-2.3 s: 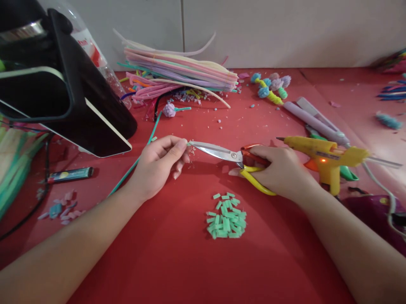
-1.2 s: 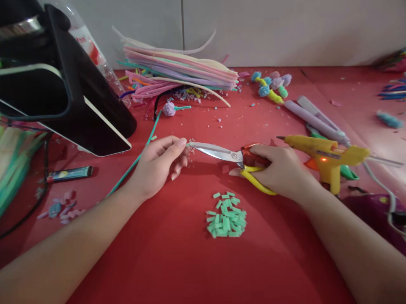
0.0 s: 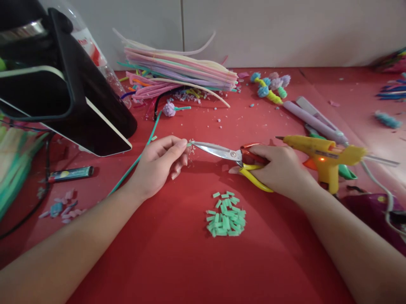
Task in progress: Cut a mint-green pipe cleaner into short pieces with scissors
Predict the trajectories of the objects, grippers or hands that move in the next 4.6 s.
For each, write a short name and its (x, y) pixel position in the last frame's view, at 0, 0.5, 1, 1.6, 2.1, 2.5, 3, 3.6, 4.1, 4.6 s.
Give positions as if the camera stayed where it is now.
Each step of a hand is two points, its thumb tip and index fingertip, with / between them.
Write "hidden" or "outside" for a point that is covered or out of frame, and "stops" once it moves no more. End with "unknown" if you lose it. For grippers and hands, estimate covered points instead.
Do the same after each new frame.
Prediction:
left hand: (187, 142)/(186, 154) (188, 142)/(185, 154) (187, 141)/(185, 154) (187, 141)/(184, 156) (185, 142)/(182, 157) (186, 142)/(183, 158) (182, 141)/(178, 158) (185, 142)/(183, 158) stops

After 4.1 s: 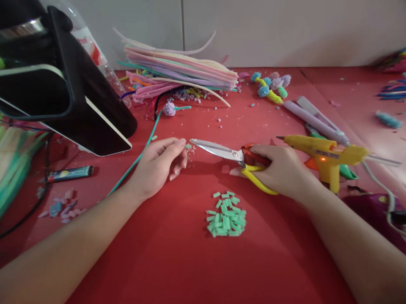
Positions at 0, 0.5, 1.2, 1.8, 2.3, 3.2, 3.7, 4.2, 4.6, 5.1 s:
short mint-green pipe cleaner piece: (188, 146) (189, 146) (189, 146) (189, 146) (186, 146) (188, 147) (167, 153) hidden hidden hidden
left hand: (185, 141)/(182, 159) (186, 142)/(184, 158) (186, 142)/(185, 158) (187, 142)/(186, 158) (183, 140)/(181, 160) (185, 141)/(184, 159) (174, 153)/(157, 169) unknown

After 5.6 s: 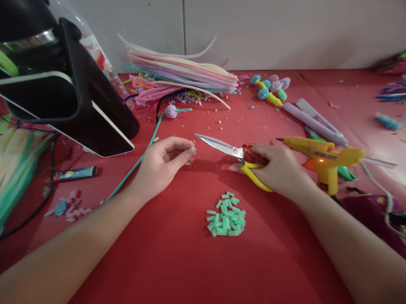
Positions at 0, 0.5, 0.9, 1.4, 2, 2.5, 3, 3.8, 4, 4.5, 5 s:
left hand: (196, 153)/(192, 149) (189, 143)/(189, 154) (187, 143)/(189, 155) (187, 143)/(188, 156) (187, 144)/(186, 157) (187, 144)/(188, 156) stops

